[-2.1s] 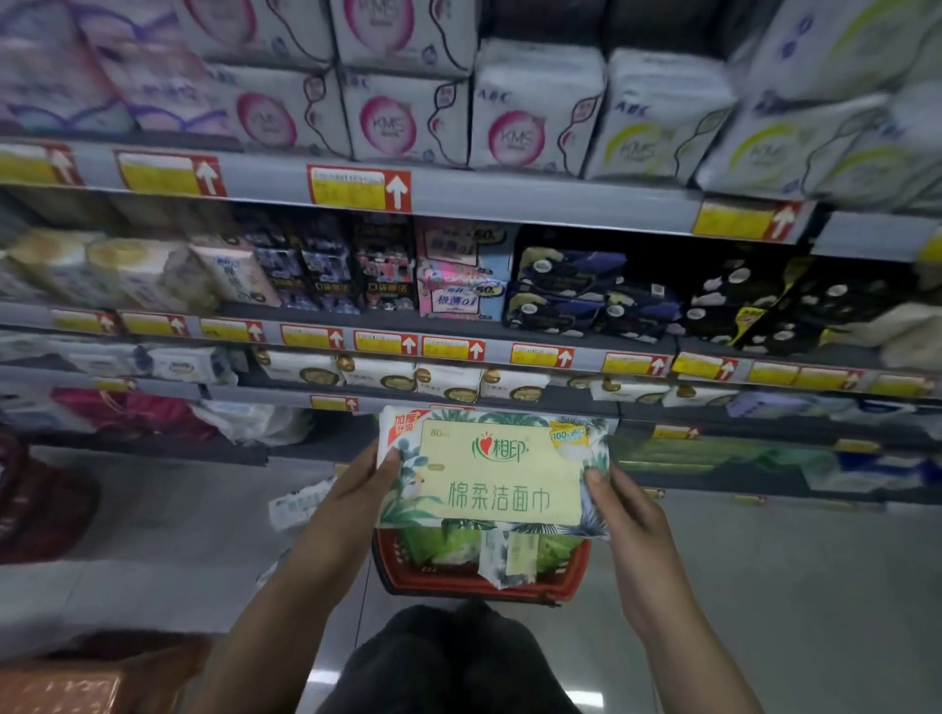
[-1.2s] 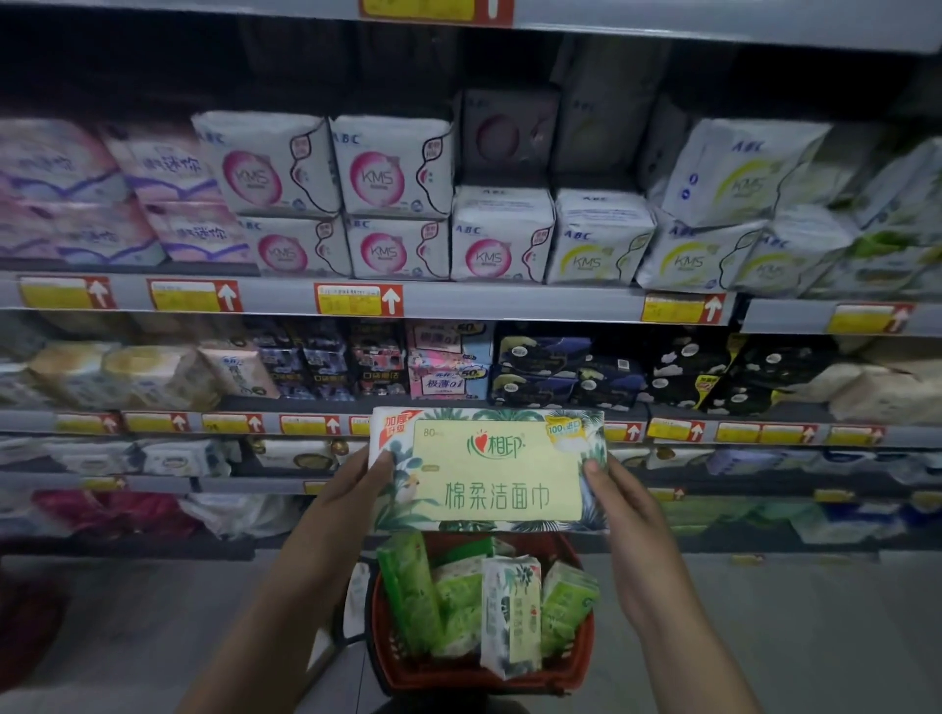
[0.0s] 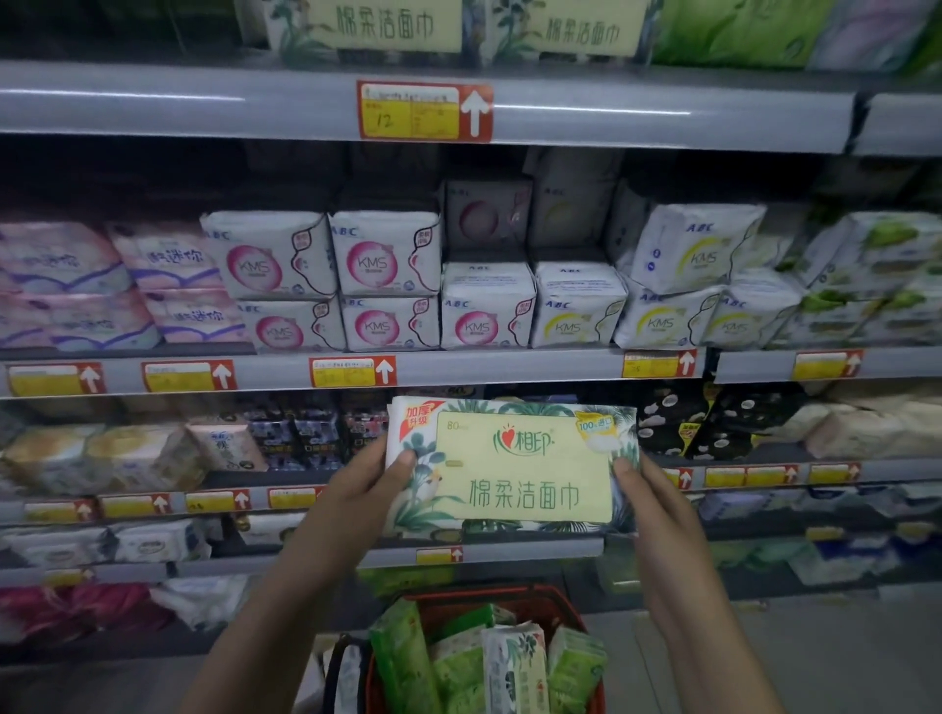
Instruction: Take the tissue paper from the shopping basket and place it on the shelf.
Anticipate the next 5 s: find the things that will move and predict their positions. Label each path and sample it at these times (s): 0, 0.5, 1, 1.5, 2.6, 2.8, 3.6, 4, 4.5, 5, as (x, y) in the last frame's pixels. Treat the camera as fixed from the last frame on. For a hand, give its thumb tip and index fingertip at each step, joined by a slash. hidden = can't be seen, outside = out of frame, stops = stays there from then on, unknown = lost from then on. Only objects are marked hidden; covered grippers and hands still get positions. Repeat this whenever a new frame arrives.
leaf-patterned cream facial tissue pack: (512, 467) (517, 361) (497, 284) (449, 174) outside outside outside outside outside outside
left hand: (411, 450)/(432, 439) (404, 337)/(424, 322) (362, 258)/(388, 239) (277, 151)/(314, 119) outside outside outside outside outside outside
right hand: (613, 456)/(618, 436) (644, 354)/(663, 331) (637, 276)/(654, 252) (617, 170)/(619, 140) outside outside outside outside outside outside

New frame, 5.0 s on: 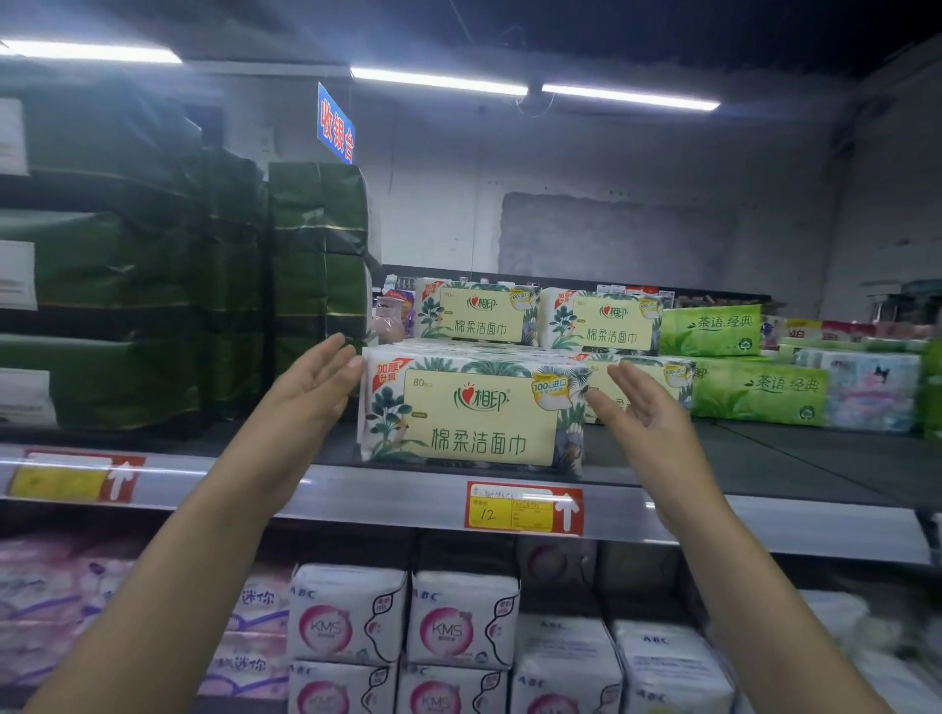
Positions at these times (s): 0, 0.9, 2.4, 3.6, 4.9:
left hand: (365, 359)/(349, 326) (360, 386)/(362, 348) (578, 481)/(573, 439) outside outside
right hand: (583, 389)/(610, 353) (636, 415)/(655, 363) outside/(931, 453) outside outside

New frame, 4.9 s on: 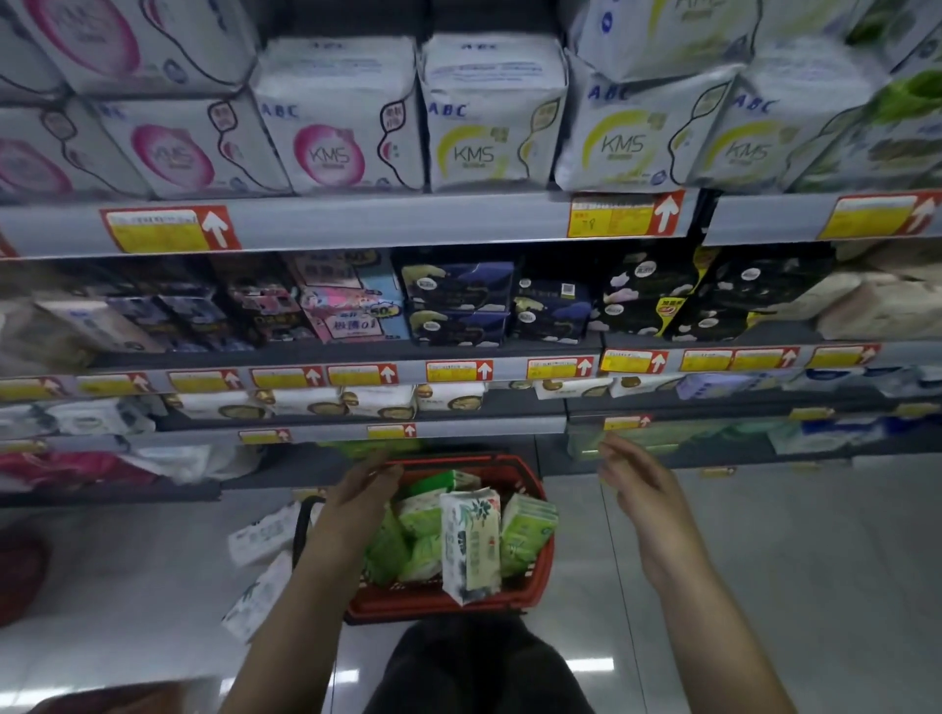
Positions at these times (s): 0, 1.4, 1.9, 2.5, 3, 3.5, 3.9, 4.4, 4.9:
leaf-patterned cream facial tissue pack: (471, 545) (471, 545) (471, 545) (471, 545) (474, 538) (477, 535) (463, 534) (434, 543) (451, 556)
left hand: (409, 467)/(401, 455) (439, 521)/(430, 517) (423, 543)/(421, 535) (457, 516)/(434, 507) (476, 519)/(457, 480) (486, 514)/(478, 488) (458, 523)/(447, 502) (415, 537)/(402, 535) (420, 559)/(417, 553)
right hand: (602, 452)/(598, 433) (546, 552)/(553, 545) (528, 566)/(523, 562) (508, 583)/(507, 582) (510, 585)/(505, 588) (506, 585)/(503, 587) (512, 581)/(505, 586) (502, 553)/(500, 559) (487, 547)/(483, 545)

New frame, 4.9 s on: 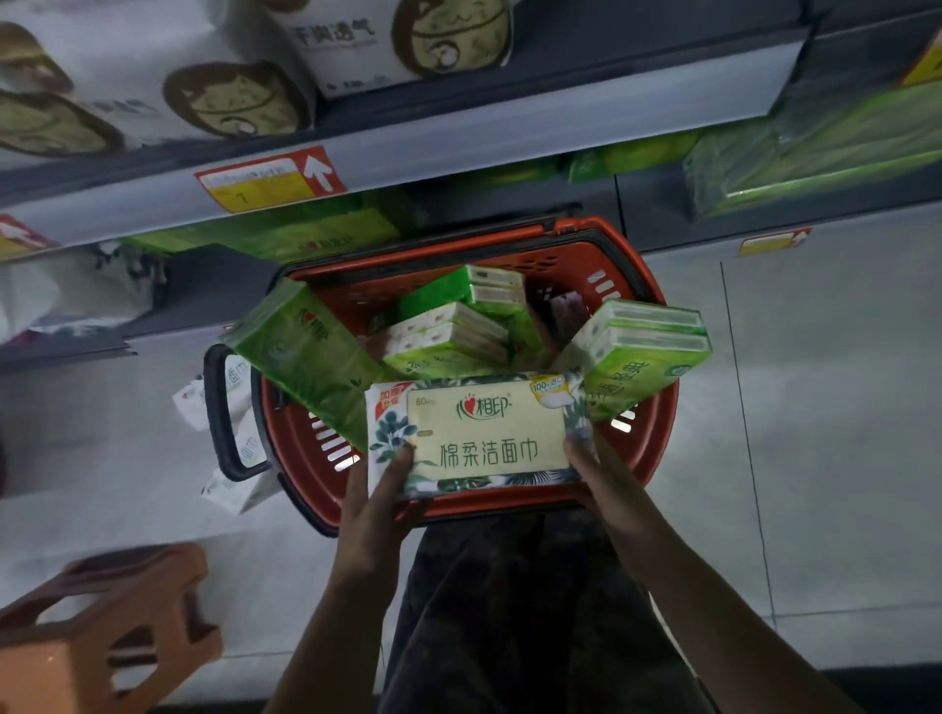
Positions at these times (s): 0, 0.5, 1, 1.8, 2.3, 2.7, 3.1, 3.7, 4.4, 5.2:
leaf-patterned cream facial tissue pack: (478, 434) (492, 451) (523, 489) (621, 652) hidden hidden hidden hidden hidden hidden
left hand: (412, 458)/(409, 439) (409, 482)/(421, 452) (399, 542)/(427, 493) outside/(390, 610) unknown
right hand: (556, 430)/(543, 408) (583, 448)/(571, 423) (670, 500)/(627, 457) unknown

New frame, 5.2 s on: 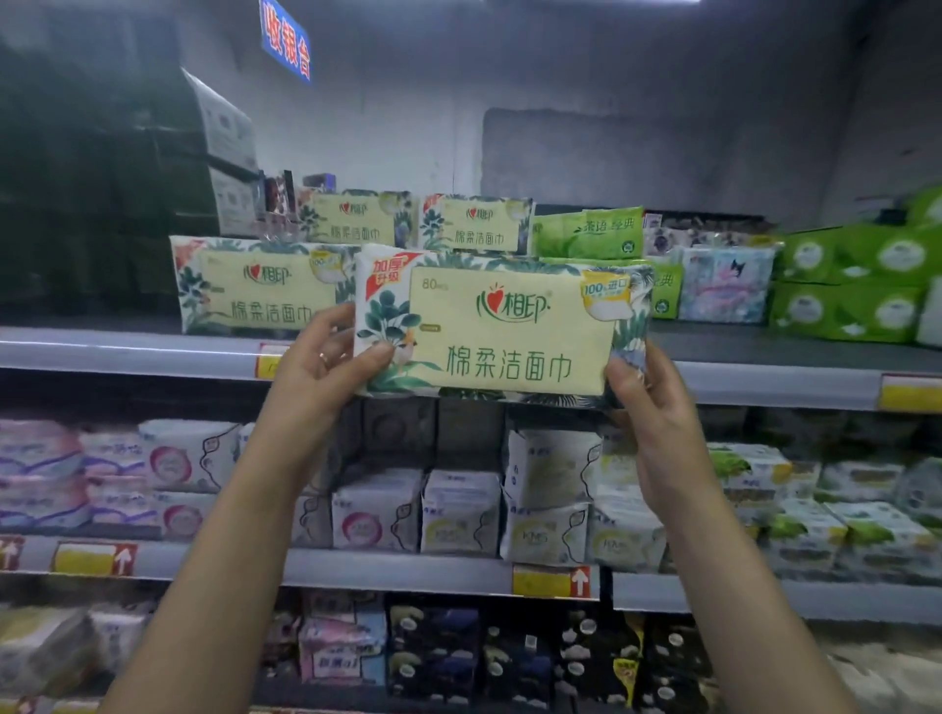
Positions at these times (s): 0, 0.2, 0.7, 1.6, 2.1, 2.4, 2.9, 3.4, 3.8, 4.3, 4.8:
leaf-patterned cream facial tissue pack: (502, 328) (501, 284) (491, 240) (470, 257) (465, 274) (463, 285) stops
left hand: (403, 351)/(378, 311) (406, 307)/(396, 270) (419, 253)/(404, 211) (407, 252)/(394, 235) (409, 261)/(398, 241) (405, 272)/(399, 244) (412, 268)/(401, 252) (422, 249)/(409, 223) (421, 236)/(407, 209) (439, 236)/(436, 208) (452, 243)/(431, 212)
right hand: (605, 356)/(624, 336) (600, 318)/(632, 284) (563, 259)/(591, 221) (517, 279)/(536, 247) (515, 297)/(531, 265) (513, 307)/(529, 277) (516, 314)/(530, 280) (504, 296)/(543, 261) (510, 296)/(549, 250) (517, 273)/(570, 209) (569, 283)/(604, 219)

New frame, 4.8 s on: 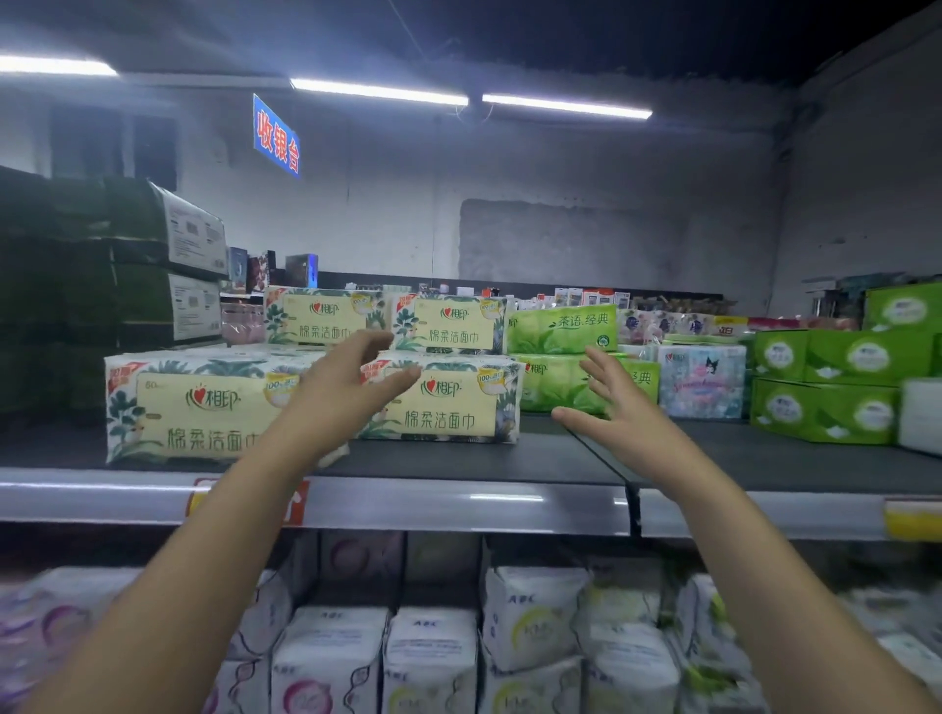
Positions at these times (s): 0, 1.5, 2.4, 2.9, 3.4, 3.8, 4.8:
left hand: (420, 368)/(398, 331) (466, 504)/(472, 483) (483, 604)/(475, 547) (558, 613)/(543, 559) (645, 549)/(628, 516) (622, 572)/(613, 544) outside
right hand: (548, 409)/(580, 338) (759, 546)/(756, 452) (841, 625)/(838, 521) (903, 650)/(881, 554) (934, 570)/(898, 496) (884, 591)/(853, 523) outside

